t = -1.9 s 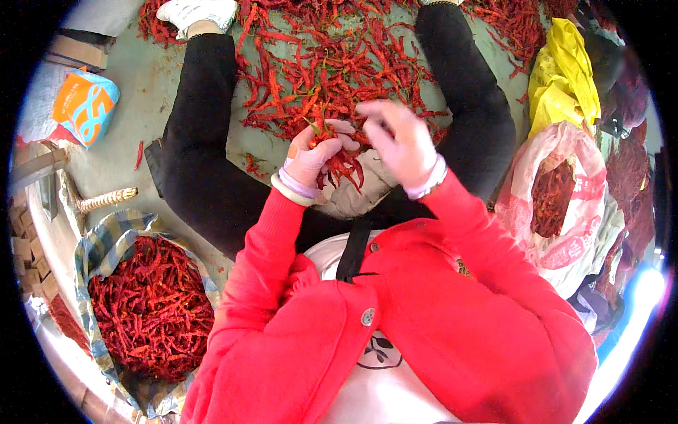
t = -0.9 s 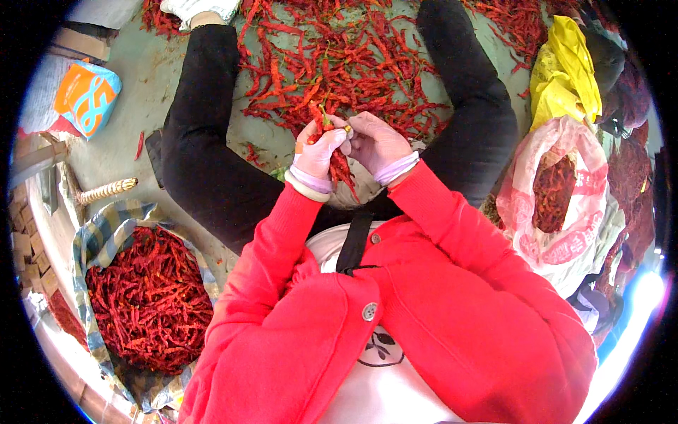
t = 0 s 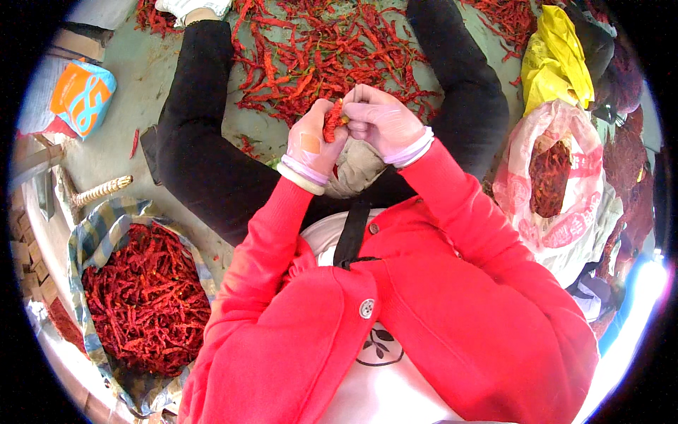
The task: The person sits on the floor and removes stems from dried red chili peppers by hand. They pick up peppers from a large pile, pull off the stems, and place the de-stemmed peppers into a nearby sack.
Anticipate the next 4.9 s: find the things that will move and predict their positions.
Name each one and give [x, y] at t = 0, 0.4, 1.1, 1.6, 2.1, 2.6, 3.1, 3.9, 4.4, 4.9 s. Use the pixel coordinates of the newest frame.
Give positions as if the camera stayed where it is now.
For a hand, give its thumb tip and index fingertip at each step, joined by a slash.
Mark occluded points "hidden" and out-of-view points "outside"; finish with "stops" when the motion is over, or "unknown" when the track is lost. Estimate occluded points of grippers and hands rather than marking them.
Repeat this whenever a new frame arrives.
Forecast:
bunch of dried red chili peppers: [334, 123] [306, 145] [297, 148] [332, 110] [347, 100] [348, 105] [301, 114] [306, 129] [330, 127] [332, 137]
thin orange-red chili pepper: hidden hidden hidden hidden hidden hidden [335, 136] [330, 159] [353, 162] [452, 136]
left hand: [341, 124]/[332, 112] [290, 106]/[303, 105] [289, 127]/[291, 125] [335, 96]/[338, 82] [365, 113]/[353, 92] [349, 117]/[337, 93] [282, 81]/[294, 74] [287, 83]/[298, 78] [324, 92]/[336, 81] [330, 113]/[345, 99]
right hand: [347, 106]/[348, 106] [471, 222]/[475, 217] [374, 84]/[379, 69] [371, 84]/[361, 78] [366, 99]/[362, 77] [366, 78]/[368, 79] [477, 225]/[481, 222] [450, 194]/[449, 198] [374, 191]/[381, 174] [417, 139]/[414, 129]

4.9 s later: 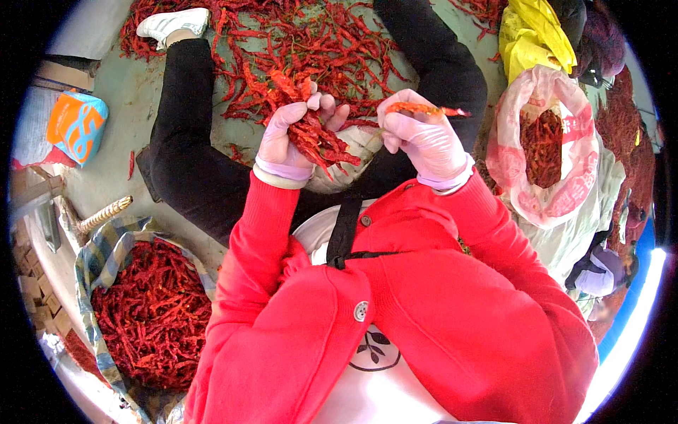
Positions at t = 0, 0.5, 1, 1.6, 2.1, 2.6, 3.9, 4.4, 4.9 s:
bunch of dried red chili peppers: [308, 129] [342, 113] [377, 134] [323, 137] [291, 133] [300, 117] [315, 132] [337, 151] [148, 251]
thin orange-red chili pepper: [424, 109] [421, 113] [416, 149] hidden hidden hidden hidden hidden hidden
left hand: [303, 107]/[316, 92] [361, 133]/[359, 111] [392, 146]/[391, 128] [306, 105]/[331, 91] [260, 100]/[289, 83] [272, 89]/[294, 76] [329, 128]/[334, 122] [359, 160]/[362, 149] [155, 247]/[145, 233]
right hand: [389, 117]/[385, 109] [380, 121]/[377, 113] [407, 130]/[410, 124] [474, 128]/[467, 122] [326, 137]/[315, 142] [340, 140]/[343, 122] [355, 117]/[352, 112] [378, 151]/[381, 155] [485, 207]/[483, 207]

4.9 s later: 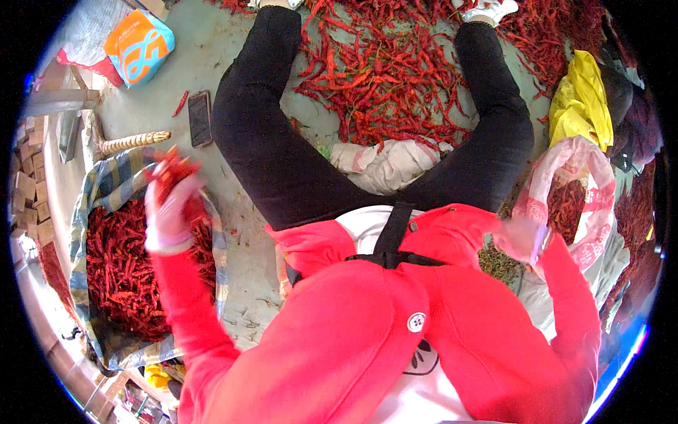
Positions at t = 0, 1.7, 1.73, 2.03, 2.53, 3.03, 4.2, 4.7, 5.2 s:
long dried red chili pepper: hidden hidden hidden [457, 120] [429, 109] [569, 205] hidden hidden hidden
bunch of dried red chili peppers with stems: hidden hidden hidden hidden hidden [399, 153] [420, 168] [425, 172] hidden
left hand: [188, 185]/[182, 168] [382, 108]/[381, 103] [380, 109]/[380, 104] [379, 110]/[379, 106] [416, 72]/[430, 89] [407, 112]/[419, 114] [441, 140]/[441, 145] [452, 135]/[442, 147] [450, 178]/[451, 174]
right hand: [504, 248]/[502, 248] [407, 115]/[415, 104] [411, 110]/[419, 100] [439, 90]/[438, 92] [430, 108]/[433, 104] [564, 204]/[560, 202] [484, 185]/[489, 183] [504, 181]/[500, 181] [479, 164]/[471, 158]

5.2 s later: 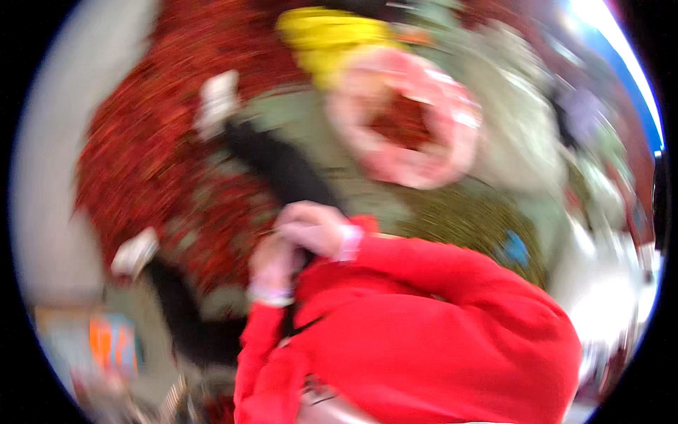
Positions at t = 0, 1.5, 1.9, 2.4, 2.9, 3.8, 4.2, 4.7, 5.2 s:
bunch of dried red chili peppers with stems: hidden hidden hidden hidden [244, 298] [219, 279] [209, 272] [221, 260] [226, 271]
left hand: [298, 252]/[297, 249] [258, 263]/[266, 261] [246, 257]/[251, 257] [277, 237]/[271, 228] [244, 288]/[247, 286] [222, 259]/[208, 267] [210, 266]/[210, 262] [216, 252]/[214, 239] [217, 261]/[219, 256]
right hand: [289, 232]/[288, 231] [236, 251]/[239, 253] [230, 241]/[237, 244] [273, 244]/[279, 243] [321, 250]/[325, 251] [196, 251]/[197, 234] [202, 228]/[205, 223] [233, 251]/[221, 236] [237, 250]/[232, 242]

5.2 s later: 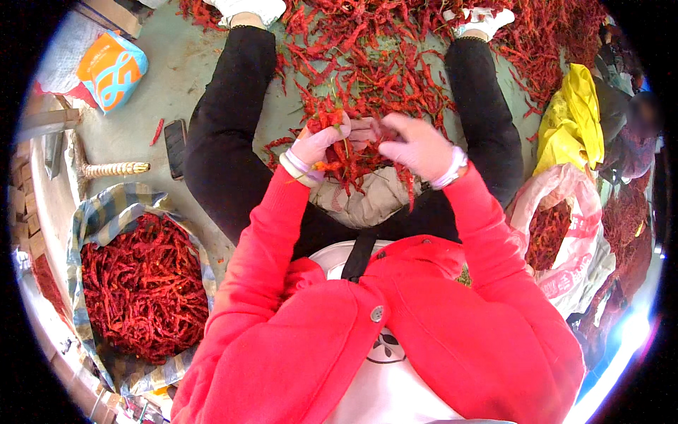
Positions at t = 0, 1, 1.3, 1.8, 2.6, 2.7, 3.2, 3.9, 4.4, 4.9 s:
bunch of dried red chili peppers with stems: [339, 146] [346, 156] [347, 153] [349, 163] [344, 160] [341, 154] [356, 163] [358, 166] [364, 166] [355, 154]
dried red chili pepper with stem: hidden hidden hidden hidden [379, 116] [392, 169] hidden hidden hidden hidden
left hand: [344, 127]/[350, 123] [354, 137]/[362, 128] [348, 128]/[362, 118] [364, 164]/[376, 146] [356, 149]/[360, 133] [355, 148]/[361, 130] [370, 152]/[373, 140] [373, 155]/[378, 144] [377, 161]/[380, 151] [372, 156]/[372, 139]
right hand: [383, 150]/[379, 129] [416, 103]/[409, 95] [375, 149]/[374, 135] [379, 143]/[370, 126] [412, 126]/[411, 122] [411, 154]/[411, 150] [384, 141]/[385, 142] [384, 137]/[378, 140] [391, 123]/[388, 132] [366, 138]/[369, 140]

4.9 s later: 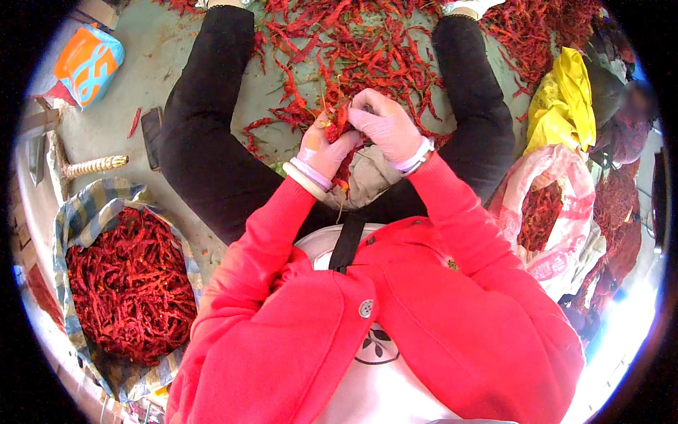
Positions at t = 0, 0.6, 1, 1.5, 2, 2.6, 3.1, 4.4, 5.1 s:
bunch of dried red chili peppers with stems: [339, 132] [348, 133] [349, 139] [346, 145] [345, 144] [320, 160] [334, 159] [353, 156] [350, 142]
left hand: [357, 134]/[357, 116] [347, 136]/[345, 114] [348, 148]/[346, 120] [351, 156]/[353, 131] [351, 156]/[360, 135] [342, 169]/[350, 159] [354, 150]/[361, 144] [356, 158]/[349, 138] [355, 147]/[346, 135]
right hand: [351, 115]/[353, 117] [364, 106]/[370, 111] [363, 112]/[361, 115] [361, 121]/[363, 126] [360, 118]/[369, 125] [346, 128]/[354, 135] [358, 119]/[359, 129] [355, 136]/[365, 142] [359, 102]/[367, 108]

